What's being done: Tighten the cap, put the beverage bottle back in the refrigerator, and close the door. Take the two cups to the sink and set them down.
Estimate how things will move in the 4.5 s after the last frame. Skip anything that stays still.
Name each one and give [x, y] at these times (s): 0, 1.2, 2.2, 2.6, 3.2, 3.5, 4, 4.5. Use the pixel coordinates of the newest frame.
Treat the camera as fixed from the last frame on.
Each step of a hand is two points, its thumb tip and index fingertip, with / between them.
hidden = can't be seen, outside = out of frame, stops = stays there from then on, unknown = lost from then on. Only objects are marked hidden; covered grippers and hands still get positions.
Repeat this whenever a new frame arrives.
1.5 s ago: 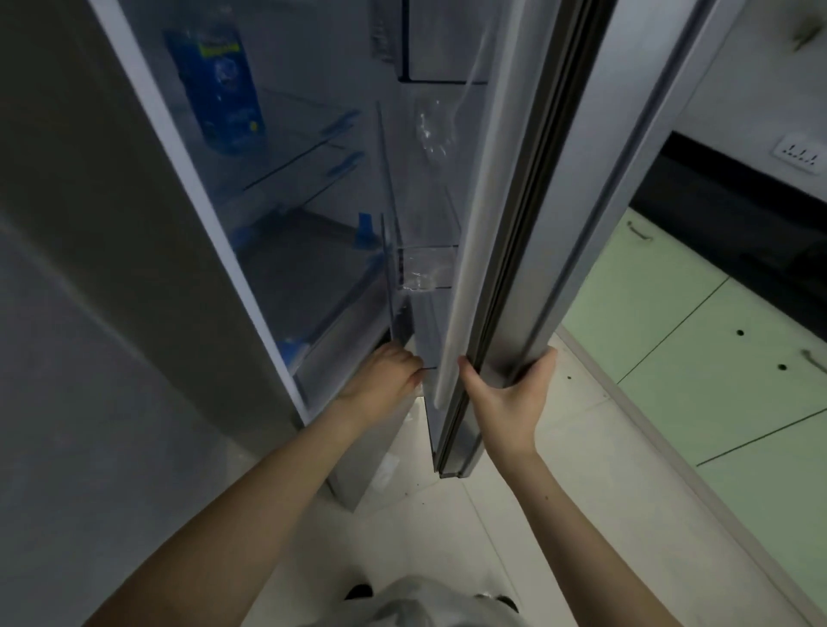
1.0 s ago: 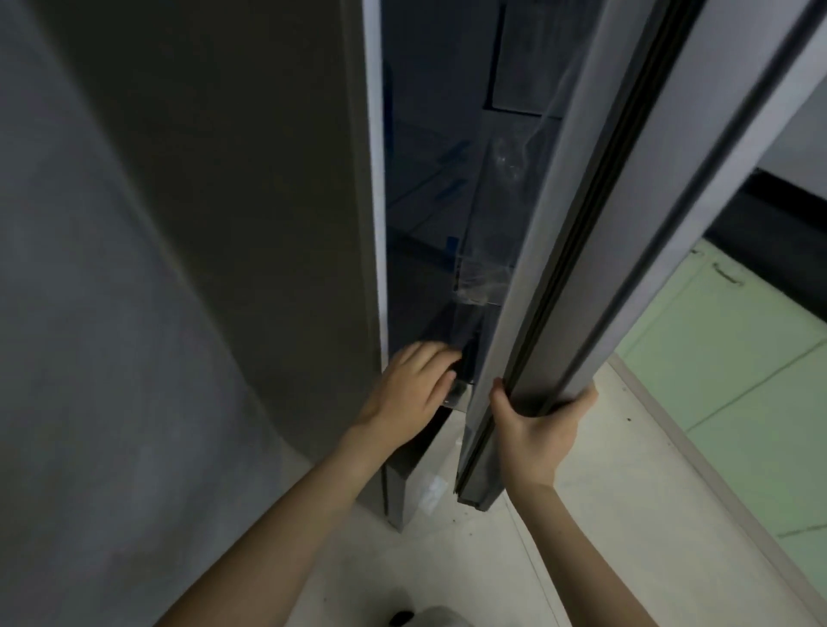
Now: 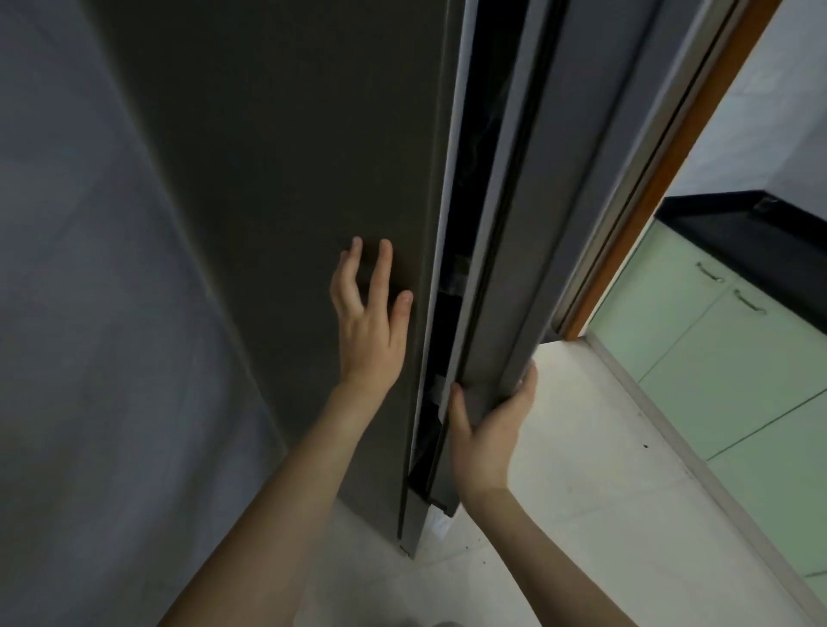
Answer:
gray refrigerator door: [536, 233] [542, 262] [542, 262] hidden hidden hidden hidden hidden
left hand: [403, 285]/[384, 242] [456, 365]/[454, 364] outside outside outside outside unknown
right hand: [456, 384]/[524, 354] [506, 400]/[511, 375] outside outside unknown

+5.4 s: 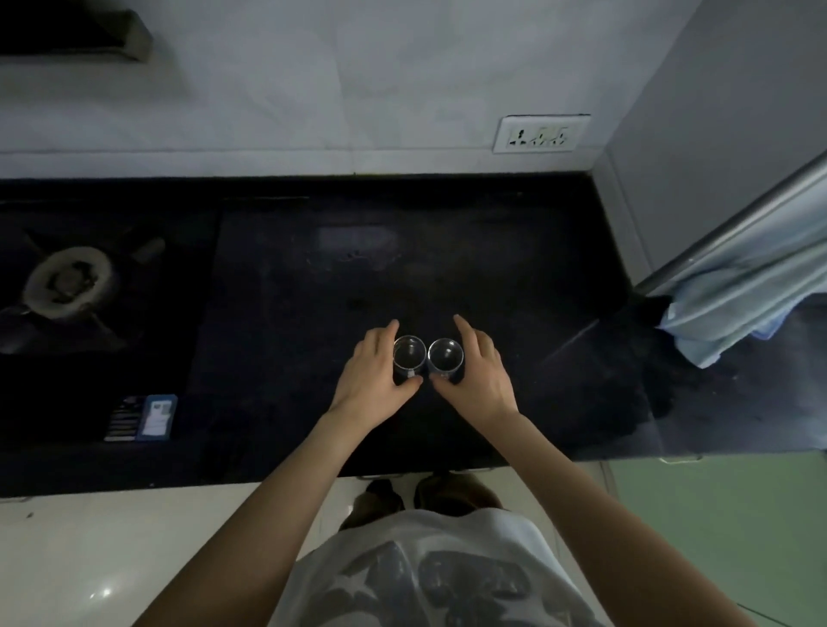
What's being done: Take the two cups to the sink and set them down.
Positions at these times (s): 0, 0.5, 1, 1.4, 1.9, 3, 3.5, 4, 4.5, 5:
small clear glass cup: [408, 354] [411, 353] [414, 355] [405, 359] [424, 381] [687, 610] outside outside outside outside
small clear glass cup: [446, 357] [443, 356] [446, 357] [452, 368] [484, 410] outside outside outside outside outside
left hand: [421, 378]/[395, 319] [421, 370]/[404, 331] [421, 373]/[408, 334] [411, 379]/[404, 341] [423, 408]/[428, 362] outside/[711, 595] outside outside outside outside
right hand: [430, 375]/[460, 317] [431, 373]/[447, 340] [436, 373]/[449, 345] [438, 383]/[460, 351] [464, 418]/[498, 394] outside outside outside outside outside

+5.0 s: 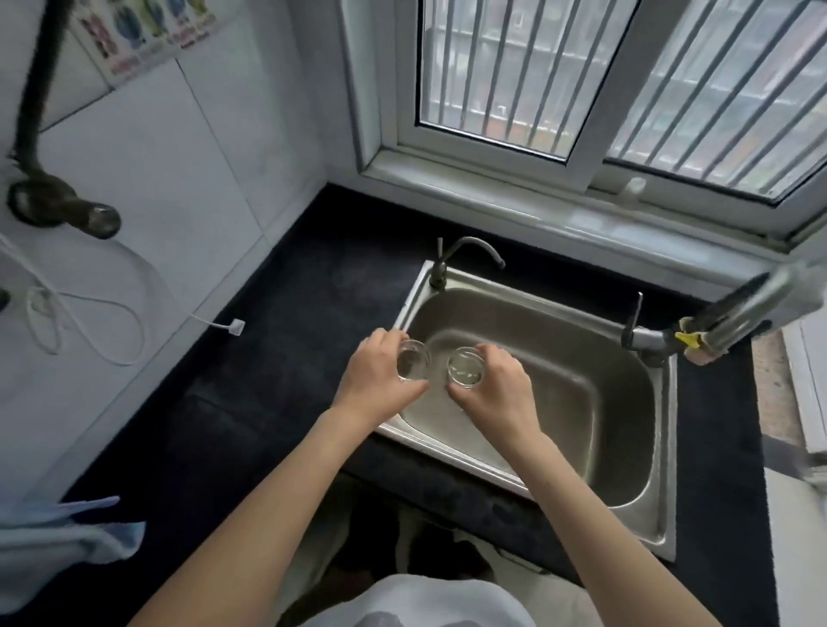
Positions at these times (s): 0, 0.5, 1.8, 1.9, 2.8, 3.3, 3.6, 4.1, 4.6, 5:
small clear glass cup: [412, 361] [347, 296] [342, 262] [341, 262] [341, 228] [342, 213] stops
small clear glass cup: [467, 367] [387, 290] [369, 262] [370, 262] [365, 234] [365, 219] stops
left hand: [426, 380]/[409, 342] [357, 307]/[343, 278] [350, 266]/[336, 243] [350, 268]/[333, 243] [347, 232]/[330, 217] [345, 217]/[328, 200] [343, 215]/[328, 196] [338, 213]/[323, 192] [345, 217]/[344, 208] [356, 266]/[351, 247]
right hand: [450, 380]/[472, 353] [375, 297]/[393, 283] [358, 264]/[377, 250] [355, 266]/[383, 250] [353, 235]/[372, 230] [349, 218]/[372, 219] [348, 216]/[372, 218] [350, 219]/[370, 215] [358, 217]/[371, 206] [381, 268]/[390, 247]

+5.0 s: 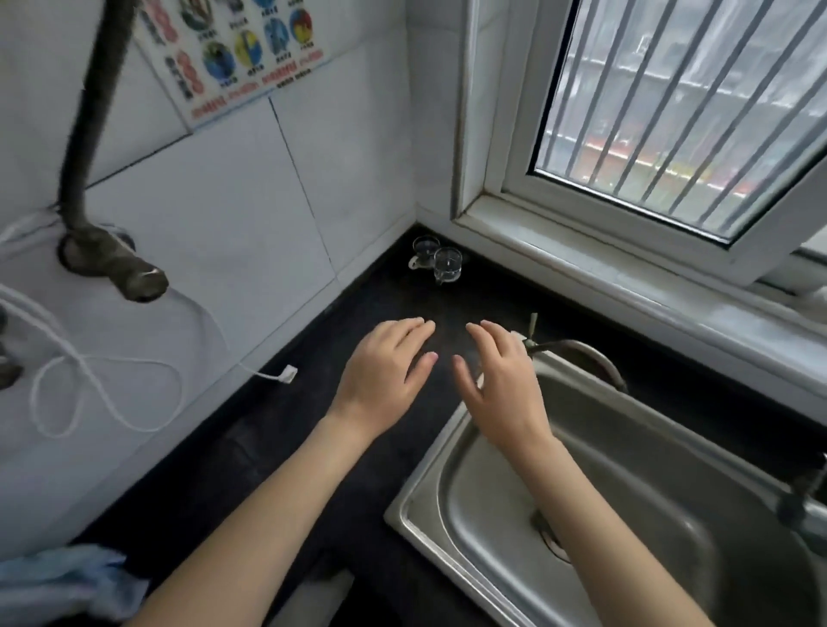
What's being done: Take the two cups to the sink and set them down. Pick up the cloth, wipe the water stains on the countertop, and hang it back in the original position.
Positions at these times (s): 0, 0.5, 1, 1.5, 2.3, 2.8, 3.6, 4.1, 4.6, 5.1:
light blue cloth: [67, 584] [67, 584] [67, 584] [67, 584] [67, 584] outside outside outside outside [30, 622]
left hand: [428, 355]/[426, 327] [361, 544]/[351, 498] outside/[150, 613] outside outside outside outside outside outside outside
right hand: [458, 360]/[473, 331] [437, 518]/[444, 472] [280, 586]/[281, 533] outside outside outside outside outside outside outside

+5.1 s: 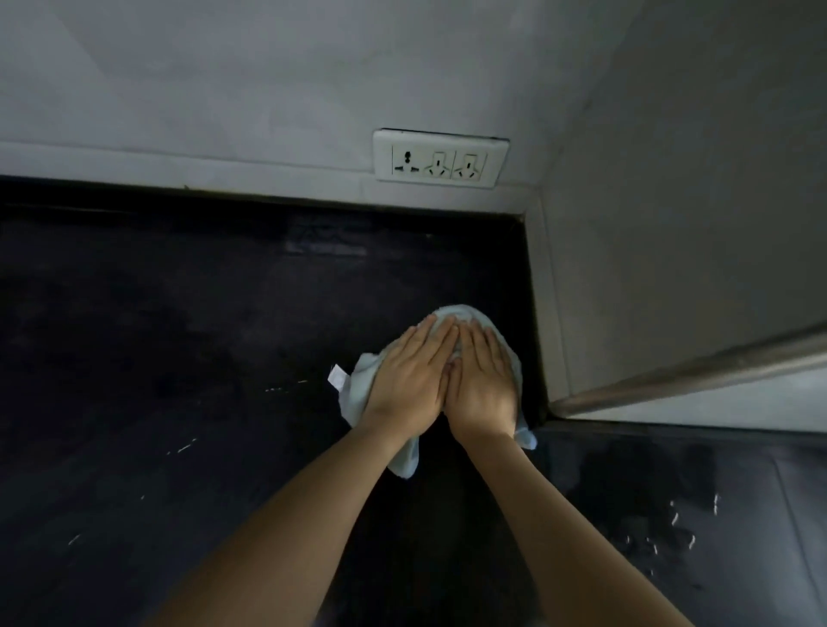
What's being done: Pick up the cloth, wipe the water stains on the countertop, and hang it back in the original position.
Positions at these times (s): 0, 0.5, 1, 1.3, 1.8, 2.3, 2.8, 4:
light blue cloth: [439, 375] [436, 299] [391, 329] [341, 392] [261, 576] [260, 548] [288, 388] [277, 346]
left hand: [449, 369]/[451, 326] [440, 274]/[437, 239] [381, 313]/[380, 276] [315, 391]/[321, 346] [209, 612]/[226, 539] [213, 577]/[228, 509] [263, 380]/[268, 334] [246, 335]/[251, 297]
right hand: [455, 359]/[469, 322] [438, 276]/[453, 242] [387, 309]/[395, 272] [325, 385]/[340, 341] [221, 606]/[246, 535] [232, 562]/[247, 501] [269, 372]/[283, 326] [257, 335]/[269, 292]

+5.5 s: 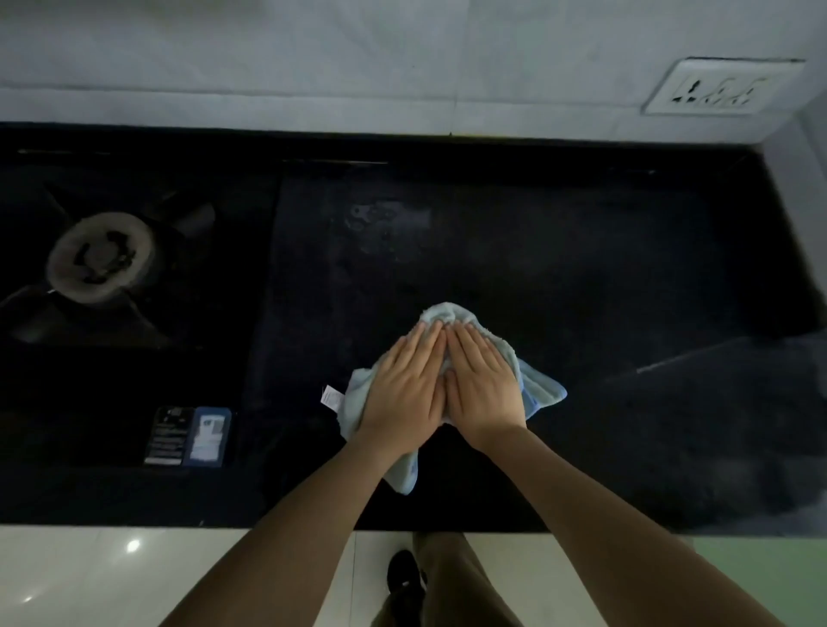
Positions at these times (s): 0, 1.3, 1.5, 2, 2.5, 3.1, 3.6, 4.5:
light blue cloth: [442, 384] [425, 234] [420, 272] [375, 422] [321, 488] [324, 417] [321, 300] [330, 220]
left hand: [445, 373]/[438, 329] [428, 219]/[421, 191] [423, 257]/[414, 225] [375, 410]/[367, 361] [318, 489]/[310, 432] [327, 414]/[316, 358] [327, 290]/[306, 247] [336, 214]/[313, 171]
right hand: [448, 368]/[449, 325] [430, 218]/[431, 185] [424, 254]/[427, 220] [376, 406]/[382, 356] [322, 483]/[327, 422] [321, 399]/[330, 351] [319, 288]/[319, 246] [326, 193]/[322, 163]

